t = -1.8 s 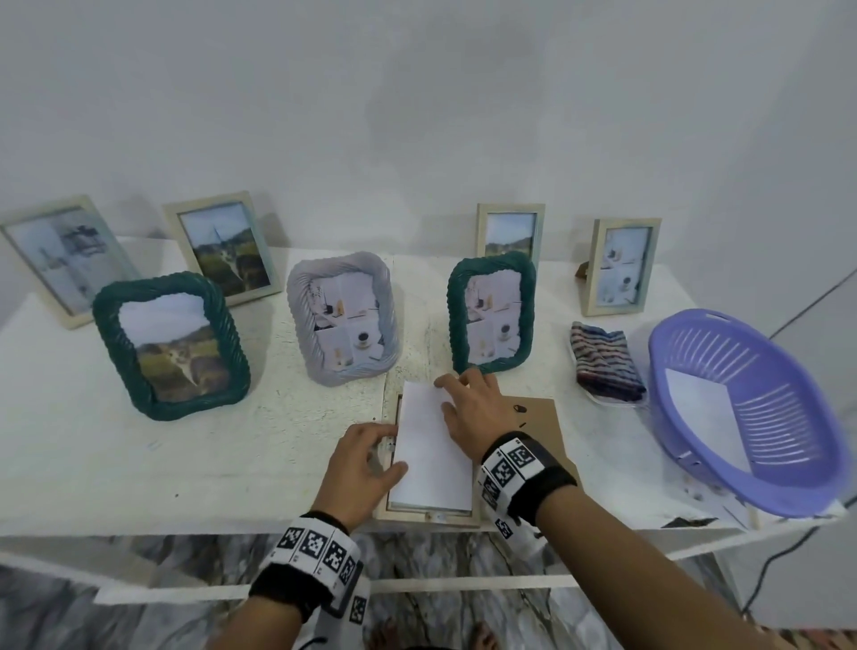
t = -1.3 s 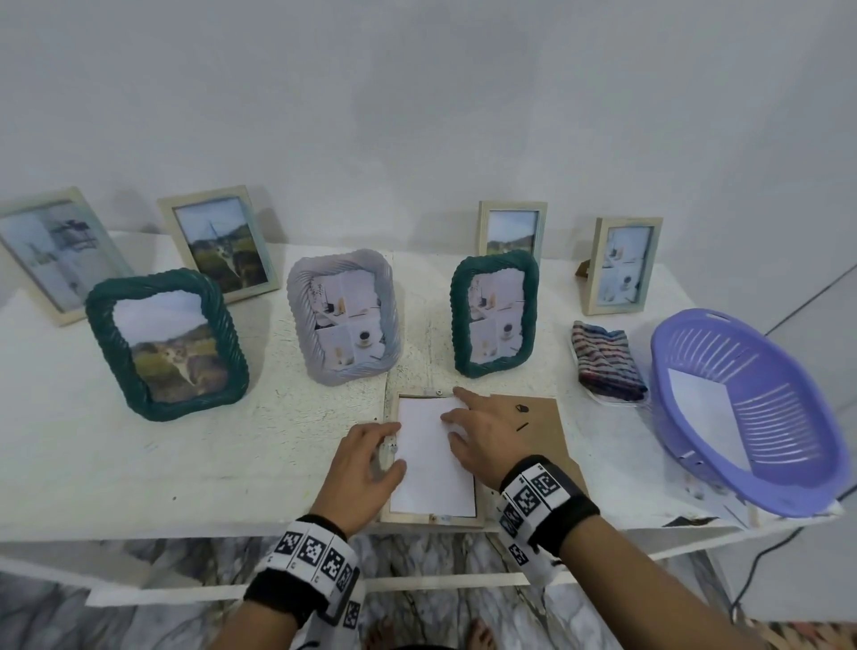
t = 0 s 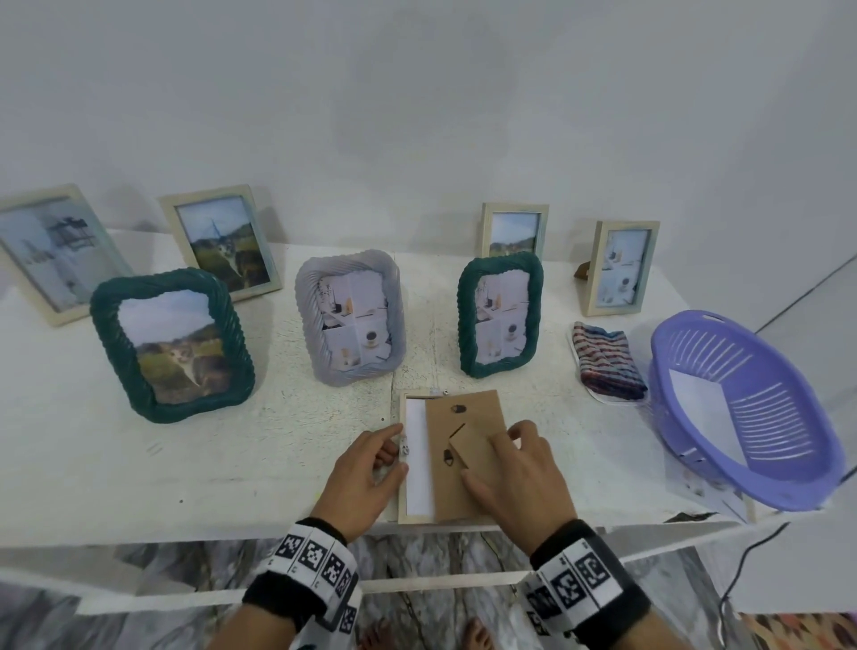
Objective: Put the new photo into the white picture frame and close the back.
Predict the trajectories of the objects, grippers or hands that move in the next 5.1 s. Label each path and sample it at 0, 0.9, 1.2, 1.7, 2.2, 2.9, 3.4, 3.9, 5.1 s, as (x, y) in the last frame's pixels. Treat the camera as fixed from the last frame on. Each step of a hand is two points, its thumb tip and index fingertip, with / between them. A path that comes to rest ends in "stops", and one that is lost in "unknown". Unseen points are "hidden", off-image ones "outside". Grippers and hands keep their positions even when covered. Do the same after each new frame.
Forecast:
brown frame backing board: (467, 454) (446, 455) stops
left hand: (402, 462)/(404, 426) (404, 465)/(400, 432) (404, 465)/(408, 432) (404, 465)/(420, 442) (410, 455)/(420, 446) (410, 455)/(421, 448) (412, 454)/(421, 447) (413, 452)/(416, 439) (409, 453)/(417, 437)
right hand: (461, 464)/(485, 439) (498, 460)/(484, 451) (494, 457)/(482, 446) (477, 447)/(489, 447) (482, 447)/(487, 446) (451, 409)/(432, 383) (463, 413)/(444, 384) (458, 528)/(449, 453) (461, 520)/(448, 466)

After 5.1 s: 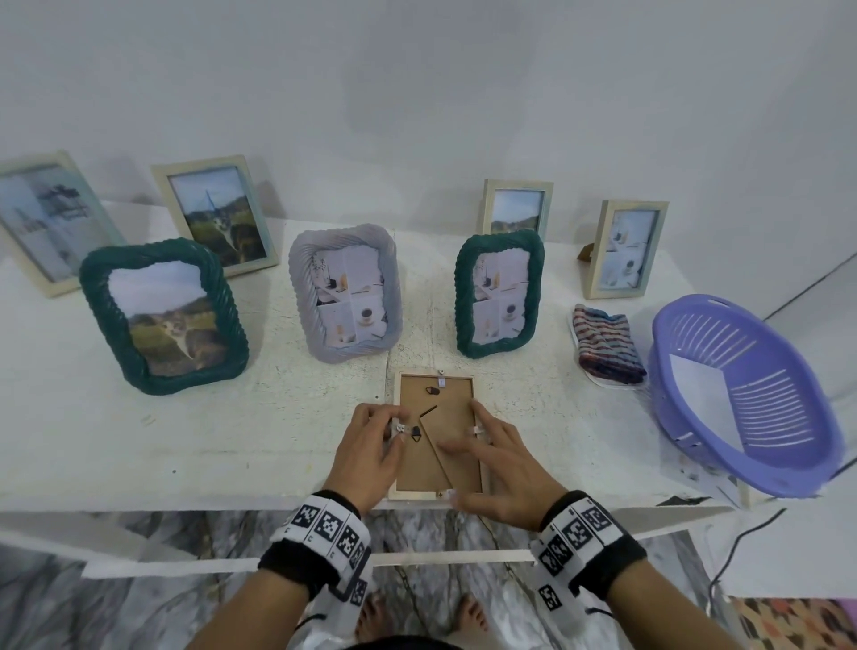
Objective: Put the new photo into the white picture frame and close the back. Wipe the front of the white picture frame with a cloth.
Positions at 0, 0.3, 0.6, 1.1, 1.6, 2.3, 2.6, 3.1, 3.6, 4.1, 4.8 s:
white wooden picture frame: (438, 434) (439, 436) (438, 436) (437, 433) (436, 433) (473, 428) (542, 430) (483, 421) (431, 407) (415, 390) (415, 390)
coffee collage photo: hidden hidden hidden hidden hidden hidden (542, 430) (483, 419) (431, 404) (415, 389) (405, 393)
brown frame backing board: (438, 434) (439, 435) (438, 434) (437, 432) (436, 433) (481, 429) hidden hidden hidden hidden hidden
striped cloth: (608, 344) (608, 344) (608, 344) (608, 344) (608, 344) (608, 344) (608, 344) (608, 344) (600, 319) (567, 310) (416, 359)
left hand: (402, 431)/(410, 415) (400, 432)/(409, 412) (401, 431)/(410, 409) (401, 431)/(411, 406) (402, 432)/(408, 401) (456, 407)/(443, 372) (470, 413)/(485, 402) (436, 374)/(444, 363) (377, 361)/(382, 338) (367, 349)/(362, 314) (372, 348)/(369, 311)
right hand: (452, 497)/(440, 444) (450, 502)/(441, 446) (451, 501)/(438, 445) (445, 483)/(438, 435) (442, 477)/(437, 432) (505, 407)/(489, 396) (564, 407)/(553, 412) (561, 358)/(561, 345) (589, 334)/(602, 323) (566, 328)/(562, 310) (420, 396)/(416, 381)

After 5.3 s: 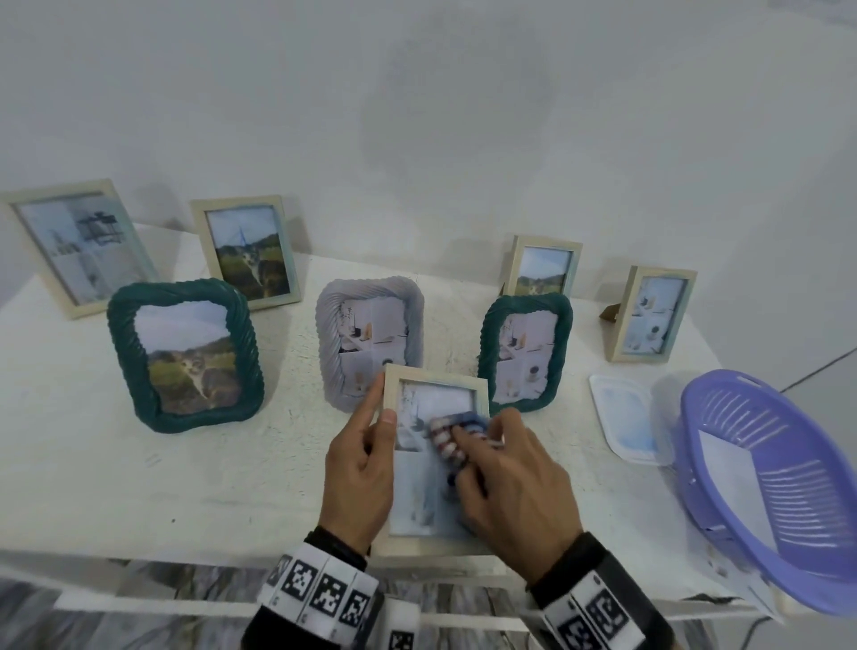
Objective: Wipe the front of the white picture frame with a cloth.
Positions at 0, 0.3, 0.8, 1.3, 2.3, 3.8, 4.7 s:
white wooden picture frame: (431, 460) (427, 450) (425, 457) (423, 470) (410, 467) (468, 446) (519, 451)
coffee collage photo: (426, 458) (419, 446) (419, 457) (405, 476) (404, 464) (468, 445) (519, 448)
striped cloth: (457, 436) (441, 459) (443, 447) (410, 437) (428, 472) (628, 383) (629, 418)
left hand: (389, 411)/(386, 370) (383, 404)/(380, 365) (381, 408)/(382, 371) (375, 418)/(381, 378) (370, 409)/(372, 369) (423, 398)/(422, 364) (517, 406)/(466, 375)
right hand: (460, 471)/(458, 459) (443, 490)/(443, 472) (447, 485)/(443, 475) (421, 468)/(417, 446) (443, 494)/(426, 474) (619, 414)/(627, 393) (596, 418)/(556, 404)

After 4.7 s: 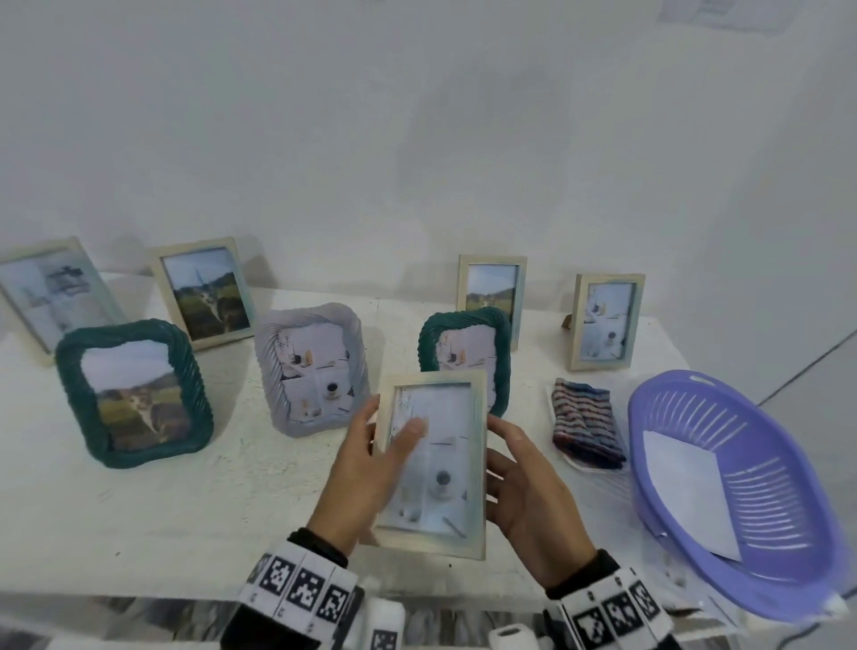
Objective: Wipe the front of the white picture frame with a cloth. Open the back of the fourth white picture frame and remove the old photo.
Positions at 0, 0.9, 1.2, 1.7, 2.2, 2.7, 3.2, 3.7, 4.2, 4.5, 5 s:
white wooden picture frame: (431, 464) (439, 443) (452, 456) (398, 309) (346, 195) (352, 250) (359, 280) stops
coffee collage photo: (431, 461) (435, 443) (453, 454) (398, 307) (343, 193) (350, 248) (358, 278) (359, 278) (354, 283) stops
white wooden picture frame: (205, 293) (205, 293) (205, 293) (205, 293) (205, 293) (205, 293) (205, 293) (205, 293) (205, 293) (205, 293) (202, 244)
cat photo: (205, 293) (205, 293) (205, 293) (205, 293) (205, 293) (205, 293) (205, 293) (205, 293) (205, 293) (205, 293) (203, 245)
left hand: (420, 419)/(390, 393) (445, 420)/(390, 366) (360, 378)/(416, 402) (319, 209)/(377, 266) (303, 132)/(320, 173) (323, 226)/(323, 222) (329, 252)/(336, 250) (337, 249)/(335, 243) (226, 212)/(222, 212) (147, 253)/(149, 248) (147, 194)/(152, 203)
right hand: (502, 426)/(468, 414) (475, 429)/(448, 440) (512, 406)/(458, 420) (469, 260)/(447, 262) (383, 167)/(388, 165) (388, 223)/(389, 232) (391, 244)/(393, 251) (389, 241)/(388, 239) (296, 210)/(304, 216) (231, 237)/(231, 229) (235, 188)/(236, 191)

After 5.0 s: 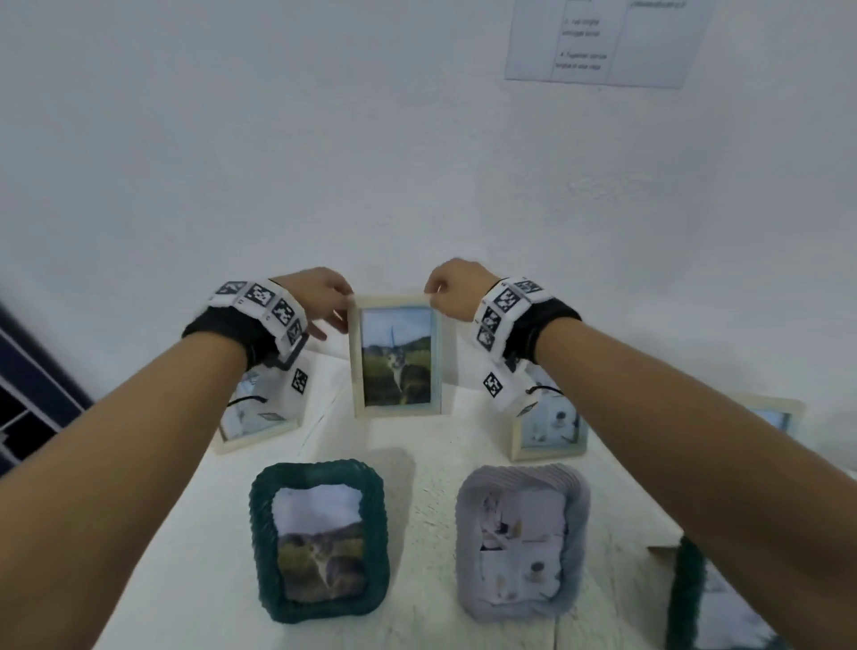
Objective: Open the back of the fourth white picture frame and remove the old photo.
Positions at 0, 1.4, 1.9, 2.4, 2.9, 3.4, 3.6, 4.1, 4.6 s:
white wooden picture frame: (396, 355) outside outside outside outside outside outside outside outside
cat photo: (396, 355) outside hidden hidden hidden hidden hidden hidden hidden
left hand: (351, 298)/(353, 306) outside outside outside outside outside outside outside outside
right hand: (437, 293)/(434, 293) outside outside outside outside outside outside outside outside

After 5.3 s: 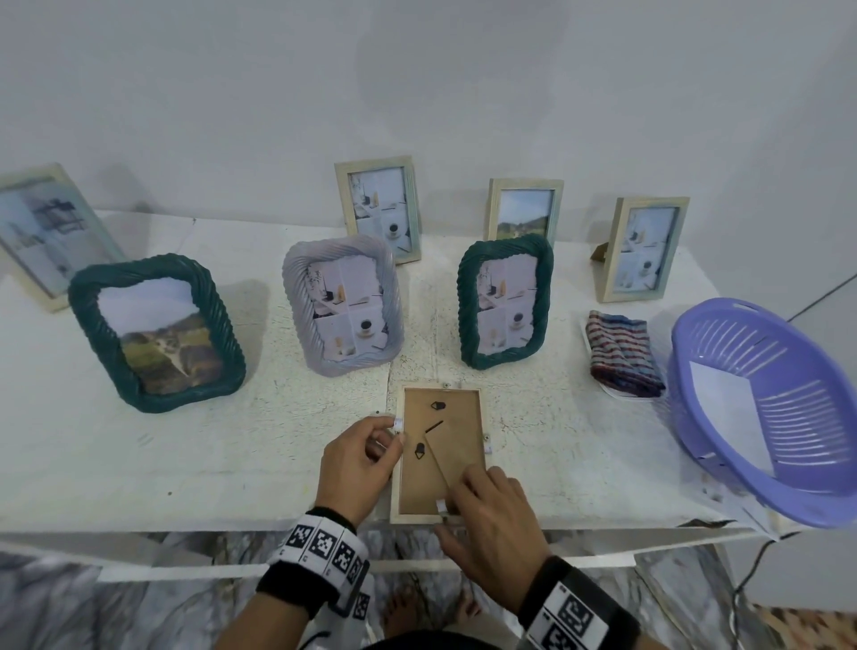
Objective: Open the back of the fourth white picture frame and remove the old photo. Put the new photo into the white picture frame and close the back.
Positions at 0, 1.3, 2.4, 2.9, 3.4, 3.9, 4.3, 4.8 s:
brown frame backing board: (442, 452) (519, 443) (545, 440) stops
cat photo: hidden (440, 454) (434, 453) (434, 450) (451, 438) (502, 436) (593, 471) (701, 548)
left hand: (403, 437)/(399, 425) (396, 438)/(401, 419) (396, 436)/(401, 419) (397, 436)/(402, 418) (428, 434)/(418, 397) (489, 405)/(527, 429) (584, 436)/(586, 416) (721, 449)/(714, 412)
right hand: (440, 536)/(455, 525) (522, 458)/(541, 442) (406, 507)/(433, 402) (408, 500)/(432, 398) (433, 471)/(457, 386) (534, 450)/(537, 405) (650, 510)/(643, 499) (767, 603)/(755, 588)

